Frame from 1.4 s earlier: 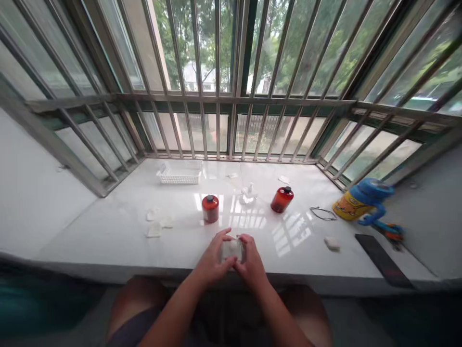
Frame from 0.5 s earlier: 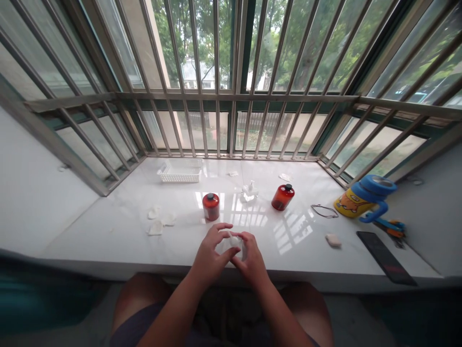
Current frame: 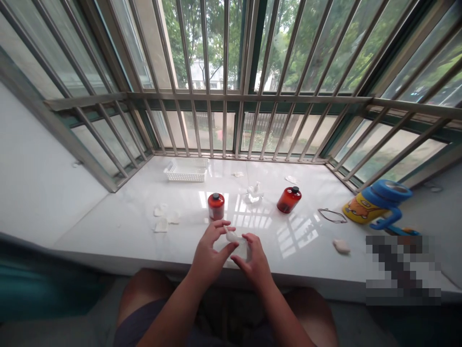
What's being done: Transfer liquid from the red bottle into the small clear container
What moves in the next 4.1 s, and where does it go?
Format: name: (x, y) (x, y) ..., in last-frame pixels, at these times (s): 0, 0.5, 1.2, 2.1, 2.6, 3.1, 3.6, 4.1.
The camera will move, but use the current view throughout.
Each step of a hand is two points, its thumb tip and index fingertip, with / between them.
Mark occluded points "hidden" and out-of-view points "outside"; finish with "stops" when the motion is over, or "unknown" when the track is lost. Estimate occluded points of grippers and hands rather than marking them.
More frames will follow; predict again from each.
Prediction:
red bottle: (216, 207) (216, 207) (218, 207) (208, 222) (208, 222) (210, 221) (214, 218) (215, 218)
small black bottle cap: (216, 197) (216, 197) (218, 196) (206, 211) (206, 212) (209, 209) (214, 207) (214, 207)
small white container cap: (231, 236) (203, 228) (172, 220) stops
left hand: (235, 242)/(234, 230) (168, 220)/(173, 212) (223, 197)/(224, 188) (214, 213)/(206, 205) (214, 213)/(209, 208) (216, 212)/(206, 207) (223, 211)/(212, 201) (222, 211)/(212, 202)

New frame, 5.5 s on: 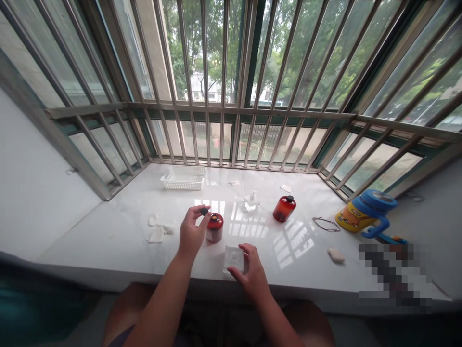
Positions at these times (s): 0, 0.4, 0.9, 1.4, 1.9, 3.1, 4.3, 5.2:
small clear square container: (234, 260) (234, 260) (234, 260) (234, 260) (234, 260) (249, 255) (248, 249) (247, 248)
red bottle: (214, 228) (214, 228) (214, 228) (214, 228) (215, 225) (225, 256) (230, 255) (230, 255)
small black bottle cap: (204, 210) (185, 234) (193, 239) (193, 239) hidden (193, 240) stops
left hand: (209, 214)/(205, 208) (182, 237)/(190, 231) (192, 244)/(195, 241) (197, 241)/(195, 238) (225, 230)/(215, 211) (232, 271)/(228, 245) (237, 269)/(233, 245) (237, 269)/(234, 245)
right hand: (232, 266)/(239, 247) (232, 266)/(239, 247) (231, 266)/(239, 247) (232, 266)/(240, 247) (230, 269)/(240, 245) (244, 265)/(251, 240) (248, 259)/(245, 233) (251, 259)/(241, 231)

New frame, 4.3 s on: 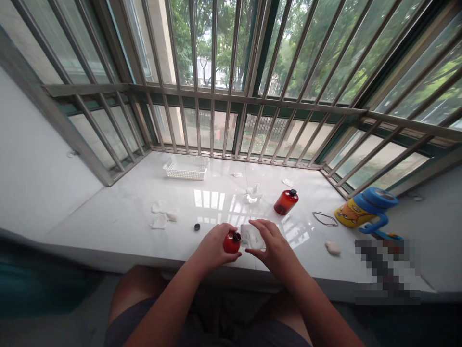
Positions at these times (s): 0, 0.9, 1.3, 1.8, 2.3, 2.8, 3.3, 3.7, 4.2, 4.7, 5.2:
right hand: (250, 247)/(249, 222) (253, 247)/(245, 220) (253, 246)/(244, 220) (253, 246)/(244, 221) (253, 245)/(244, 221) (253, 245)/(243, 221) (253, 245)/(243, 221) (254, 243)/(243, 221) (254, 242)/(243, 220) (256, 241)/(244, 219) (258, 240)/(244, 219)

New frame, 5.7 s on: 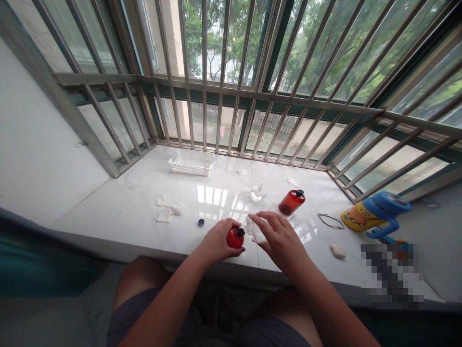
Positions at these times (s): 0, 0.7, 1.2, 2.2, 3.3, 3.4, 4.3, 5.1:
right hand: (265, 238)/(251, 217) (267, 236)/(250, 217) (266, 235)/(250, 217) (264, 230)/(248, 216) (262, 228)/(246, 218) (263, 228)/(246, 218) (260, 228)/(244, 220) (259, 227)/(241, 220)

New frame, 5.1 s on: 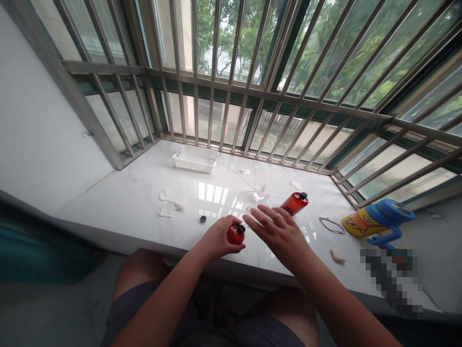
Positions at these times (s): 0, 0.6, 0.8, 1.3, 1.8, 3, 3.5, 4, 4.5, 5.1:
red bottle: (236, 234) (236, 234) (235, 234) (235, 234) (235, 233) (232, 225) (232, 225) (232, 225) (232, 225) (228, 226)
small black bottle cap: (203, 219) (203, 219) (203, 219) (203, 219) (203, 219) hidden (203, 218) (234, 229) (240, 221) (234, 220)
left hand: (244, 249)/(240, 227) (244, 249)/(240, 227) (244, 248)/(240, 227) (244, 247)/(240, 226) (244, 247)/(238, 228) (219, 248)/(214, 206) (206, 221)/(208, 215) (233, 233)/(227, 223) (231, 238)/(222, 212) (235, 228)/(235, 213)
right hand: (264, 226)/(246, 219) (261, 226)/(244, 220) (261, 225)/(244, 219) (259, 226)/(244, 221) (256, 227)/(241, 220) (256, 244)/(273, 227) (270, 252)/(275, 240) (239, 252)/(241, 236) (242, 226)/(236, 213) (233, 227)/(229, 212)

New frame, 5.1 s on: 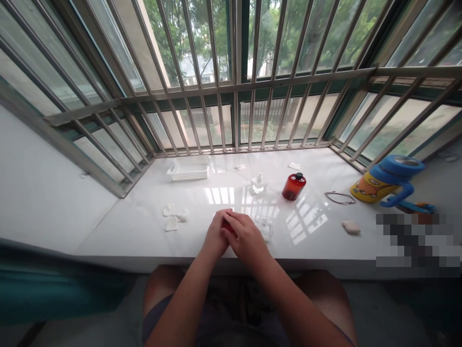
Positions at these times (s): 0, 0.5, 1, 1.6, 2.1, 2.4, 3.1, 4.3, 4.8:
small clear square container: (264, 228) (264, 228) (264, 228) (264, 228) (264, 228) (259, 231) (258, 235) stops
red bottle: (228, 227) (231, 226) (230, 224) (217, 216) (206, 212) (207, 216) (215, 219) stops
small black bottle cap: (231, 219) (229, 219) (229, 218) (214, 209) (202, 205) (204, 208) (213, 210) stops
small white container cap: (181, 217) (181, 217) (181, 217) (181, 217) (181, 217) (181, 217) hidden (255, 225) (258, 230)
left hand: (235, 226)/(232, 212) (239, 229)/(232, 212) (239, 229)/(232, 212) (226, 217)/(216, 204) (215, 210)/(204, 200) (215, 214)/(205, 203) (189, 219)/(193, 208) (256, 230)/(247, 216) (259, 237)/(256, 224)
right hand: (229, 227)/(222, 213) (232, 232)/(235, 219) (236, 232)/(239, 224) (296, 227)/(297, 226) (280, 231)/(284, 219) (252, 233)/(258, 217) (251, 238)/(260, 222) (251, 239)/(258, 223) (252, 239)/(258, 225)

